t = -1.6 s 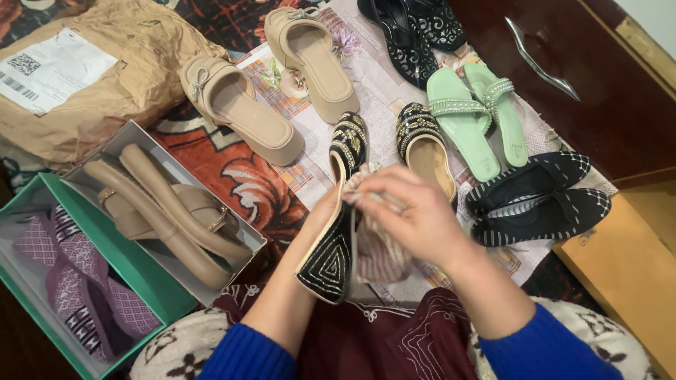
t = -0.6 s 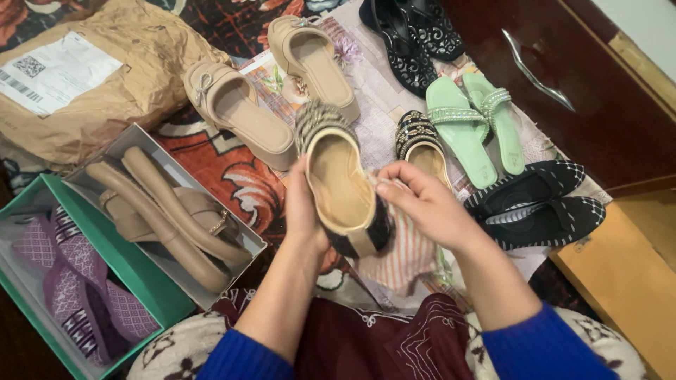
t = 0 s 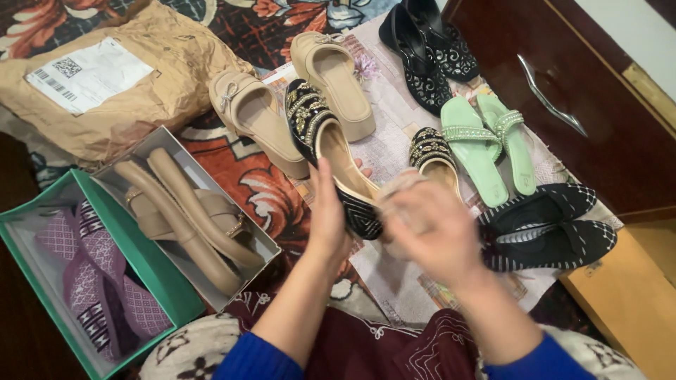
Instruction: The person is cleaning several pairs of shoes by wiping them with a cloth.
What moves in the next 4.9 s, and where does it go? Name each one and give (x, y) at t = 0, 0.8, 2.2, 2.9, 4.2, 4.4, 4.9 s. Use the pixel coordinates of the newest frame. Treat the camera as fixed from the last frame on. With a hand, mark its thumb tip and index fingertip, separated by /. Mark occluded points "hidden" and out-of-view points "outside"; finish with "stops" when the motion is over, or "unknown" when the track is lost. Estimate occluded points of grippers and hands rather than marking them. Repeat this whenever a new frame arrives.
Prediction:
black shoe with gold embroidery: (333, 158) (309, 165) (370, 174) (397, 194) (378, 179) (406, 194) (407, 194)
orange and white striped cloth: (401, 206) (371, 202) (393, 239) (401, 221) (389, 243) (411, 216) (415, 222)
left hand: (313, 160)/(325, 154) (291, 177)/(294, 175) (372, 163)/(363, 157) (394, 176)/(386, 173) (381, 172)/(375, 164) (407, 184)/(394, 173) (414, 185)/(399, 170)
right hand: (381, 210)/(384, 196) (367, 219)/(358, 208) (390, 228)/(370, 206) (399, 208)/(394, 185) (376, 237)/(369, 215) (407, 200)/(410, 177) (406, 199)/(409, 179)

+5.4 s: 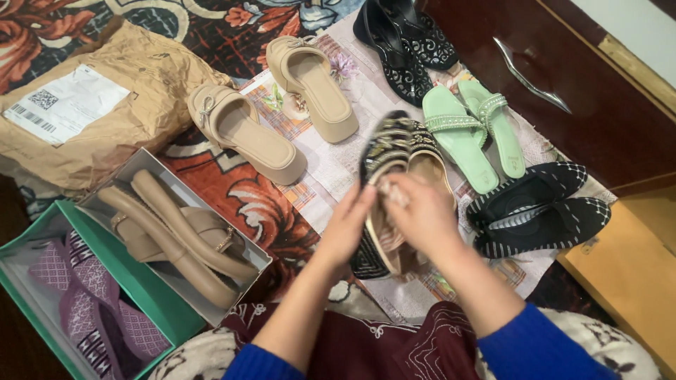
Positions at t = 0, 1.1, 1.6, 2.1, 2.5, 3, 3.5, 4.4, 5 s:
black shoe with gold embroidery: (380, 192) (350, 175) (350, 172) (375, 180) (352, 150) (362, 159) (362, 163) (384, 171) (326, 158)
orange and white striped cloth: (394, 216) (387, 236) (425, 209) (396, 212) (402, 232) (394, 197) (393, 204) (421, 228) (375, 251)
left hand: (382, 175)/(373, 169) (340, 164)/(362, 171) (314, 172)/(375, 182) (354, 176)/(378, 183) (367, 178)/(327, 140) (381, 204)/(334, 162) (376, 205)/(332, 166) (332, 170)/(354, 157) (310, 169)/(317, 164)
right hand: (386, 206)/(382, 185) (391, 235)/(372, 223) (430, 180)/(425, 169) (383, 195)/(382, 178) (397, 197)/(389, 192) (384, 188)/(402, 167) (381, 195)/(383, 179) (420, 168)/(401, 163) (394, 198)/(409, 184)

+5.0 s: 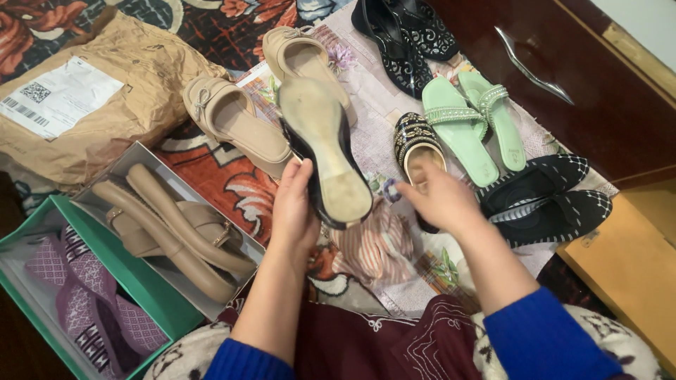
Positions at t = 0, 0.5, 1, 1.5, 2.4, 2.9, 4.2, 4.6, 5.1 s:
black shoe with gold embroidery: (324, 151) (321, 155) (322, 163) (318, 159) (333, 169) (336, 173) (337, 154) stops
black shoe with gold embroidery: (421, 160) (424, 168) (410, 132) (414, 130) (392, 150) (397, 139) (308, 147) (300, 141) (296, 142)
left hand: (308, 161)/(315, 156) (303, 157)/(310, 152) (312, 158)/(313, 156) (325, 167)/(314, 155) (366, 212)/(340, 164) (371, 222)/(339, 194) (357, 166)/(354, 158) (354, 171)/(341, 163) (352, 170)/(341, 153)
right hand: (393, 191)/(408, 177) (413, 214)/(420, 209) (465, 130)/(444, 133) (488, 121)/(433, 116) (392, 212)/(390, 192) (388, 189)/(404, 187) (361, 190)/(362, 188) (359, 184)/(357, 187) (365, 176)/(360, 176)

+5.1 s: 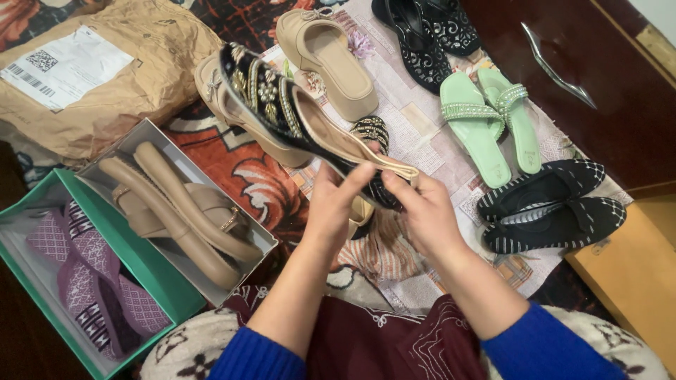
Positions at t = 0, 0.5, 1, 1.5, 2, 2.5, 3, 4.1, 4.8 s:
black shoe with gold embroidery: (315, 131) (343, 145) (351, 146) (346, 160) (399, 188) (399, 189) (389, 184) (372, 157) (336, 135)
left hand: (373, 163)/(360, 145) (379, 176)/(368, 144) (387, 179)/(380, 168) (335, 152)/(345, 134) (410, 209)/(390, 151) (407, 204)/(393, 152) (399, 189)/(385, 156) (389, 187)/(381, 169) (393, 182)/(389, 162)
right hand: (383, 170)/(377, 170) (375, 206)/(387, 162) (370, 198)/(370, 173) (365, 212)/(370, 177) (389, 195)/(403, 137) (390, 187)/(398, 158) (378, 196)/(392, 152) (363, 214)/(373, 165) (377, 203)/(377, 168)

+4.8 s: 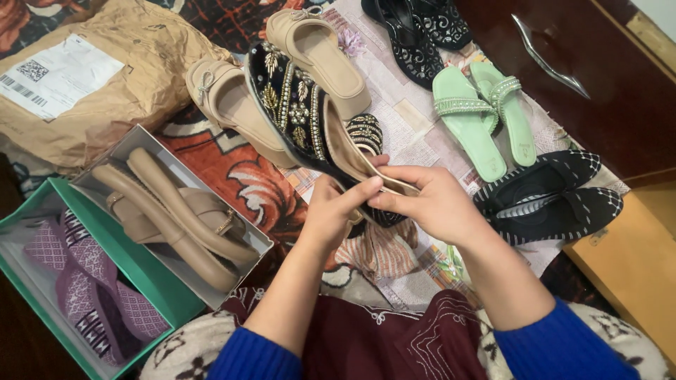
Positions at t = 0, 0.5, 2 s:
black shoe with gold embroidery: (363, 141) (356, 171) (398, 167)
black shoe with gold embroidery: (325, 135) (422, 121) (442, 148)
left hand: (385, 180)/(381, 160) (385, 196)/(346, 171) (410, 201)/(400, 190)
right hand: (370, 201)/(370, 167) (417, 179)/(452, 140) (394, 170)/(388, 146)

